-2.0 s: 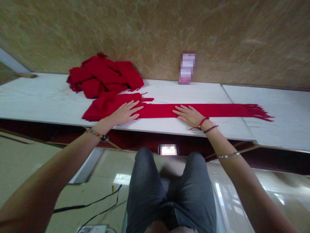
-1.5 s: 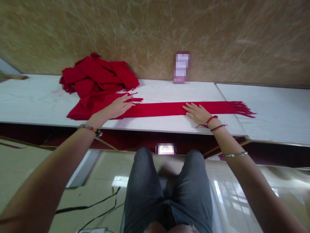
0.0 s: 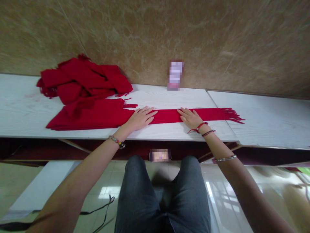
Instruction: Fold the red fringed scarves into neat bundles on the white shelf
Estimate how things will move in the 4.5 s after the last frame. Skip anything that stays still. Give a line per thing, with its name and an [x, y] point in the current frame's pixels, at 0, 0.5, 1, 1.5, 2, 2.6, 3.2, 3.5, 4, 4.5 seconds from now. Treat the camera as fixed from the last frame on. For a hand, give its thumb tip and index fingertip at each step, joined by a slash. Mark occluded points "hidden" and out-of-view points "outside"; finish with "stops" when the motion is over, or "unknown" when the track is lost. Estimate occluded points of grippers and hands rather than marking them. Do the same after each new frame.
left hand: [153, 118]/[157, 112] [153, 118]/[157, 112] [153, 118]/[157, 112] [152, 118]/[156, 112] [172, 114]/[175, 106] [182, 117]/[183, 111] [200, 121]/[200, 119] [201, 119]/[200, 118] [197, 117]/[200, 121] [197, 116]/[200, 119]
right hand: [181, 117]/[177, 111] [195, 116]/[192, 110] [176, 116]/[173, 109] [213, 113]/[210, 108] [198, 114]/[194, 108] [226, 112]/[224, 107] [227, 118]/[222, 118] [228, 115]/[225, 116] [230, 120]/[225, 122] [223, 120]/[217, 119]

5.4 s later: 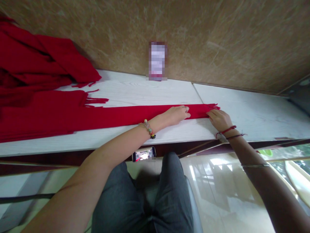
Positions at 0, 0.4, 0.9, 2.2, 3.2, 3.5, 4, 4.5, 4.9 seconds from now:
left hand: [182, 115]/[185, 118] [176, 120]/[191, 118] [186, 122]/[190, 121] [182, 122]/[189, 118] [181, 121]/[180, 107] [183, 107]/[182, 104] [186, 108]/[186, 105] [187, 97]/[192, 93] [192, 88]/[200, 80]
right hand: [209, 115]/[205, 116] [212, 114]/[211, 117] [212, 111]/[209, 111] [205, 109]/[202, 104] [190, 118]/[185, 113] [195, 116]/[188, 113] [195, 115]/[189, 113] [200, 110]/[194, 107] [201, 105]/[202, 95]

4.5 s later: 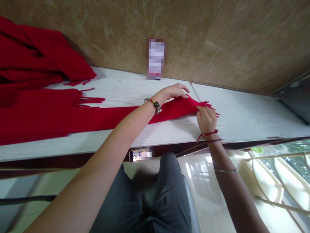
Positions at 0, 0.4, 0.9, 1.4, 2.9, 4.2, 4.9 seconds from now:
left hand: [186, 99]/[190, 94] [191, 90]/[199, 82] [195, 88]/[206, 77] [185, 97]/[195, 94] unknown
right hand: [199, 111]/[193, 108] [201, 107]/[201, 96] [198, 95]/[200, 88] [197, 89]/[201, 81] [189, 111]/[192, 110] [195, 113]/[188, 109] [189, 115]/[186, 107]

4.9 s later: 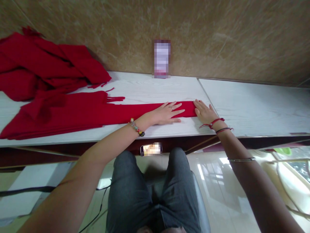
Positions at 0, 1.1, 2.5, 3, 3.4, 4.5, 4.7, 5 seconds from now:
red fringed scarf: [104, 113] [123, 113] [123, 113] [124, 113] [124, 113] [137, 113] [137, 113] [135, 115]
left hand: [181, 121]/[184, 110] [180, 124]/[185, 112] [180, 124]/[185, 113] [180, 114]/[182, 109] [175, 114]/[176, 105] [135, 111]/[136, 102] [133, 112]/[135, 104] [149, 109]/[151, 100]
right hand: [195, 109]/[192, 102] [210, 106]/[207, 100] [207, 108]/[204, 101] [192, 107]/[190, 100] [189, 110]/[186, 105] [187, 113]/[182, 111] [186, 113]/[182, 110] [182, 118]/[178, 112]

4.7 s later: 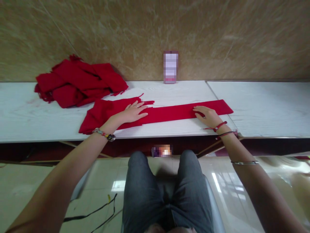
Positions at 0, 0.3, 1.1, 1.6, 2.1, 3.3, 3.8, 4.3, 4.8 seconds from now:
red fringed scarf: [150, 115] [148, 116] [136, 113] [135, 113] [136, 114] [184, 99] [170, 98] [169, 104] [165, 100]
left hand: [147, 114]/[147, 107] [161, 110]/[162, 103] [171, 110]/[171, 108] [170, 108]/[170, 107] [172, 107]/[172, 106] [216, 75]/[218, 76] [214, 97]/[209, 97] [217, 102]/[215, 101] [209, 102]/[206, 102]
right hand: [195, 113]/[191, 111] [191, 118]/[187, 113] [190, 118]/[185, 115] [181, 118]/[178, 120] [181, 114]/[179, 115] [231, 92]/[222, 79] [228, 107]/[225, 98] [230, 107]/[222, 99] [232, 107]/[222, 100]

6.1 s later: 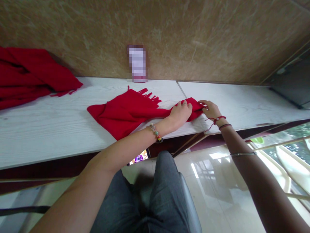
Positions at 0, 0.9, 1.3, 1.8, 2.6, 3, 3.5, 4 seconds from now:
left hand: [186, 110]/[188, 107] [182, 116]/[194, 112] [183, 121]/[194, 116] [189, 125]/[193, 116] [188, 127]/[191, 116] [188, 123]/[190, 111] [182, 118]/[185, 114] [181, 111]/[186, 110]
right hand: [203, 110]/[197, 103] [204, 109]/[196, 104] [203, 112]/[194, 105] [193, 103]/[189, 100] [195, 99]/[192, 97] [197, 104]/[191, 100] [197, 115]/[190, 111] [197, 110]/[190, 109]

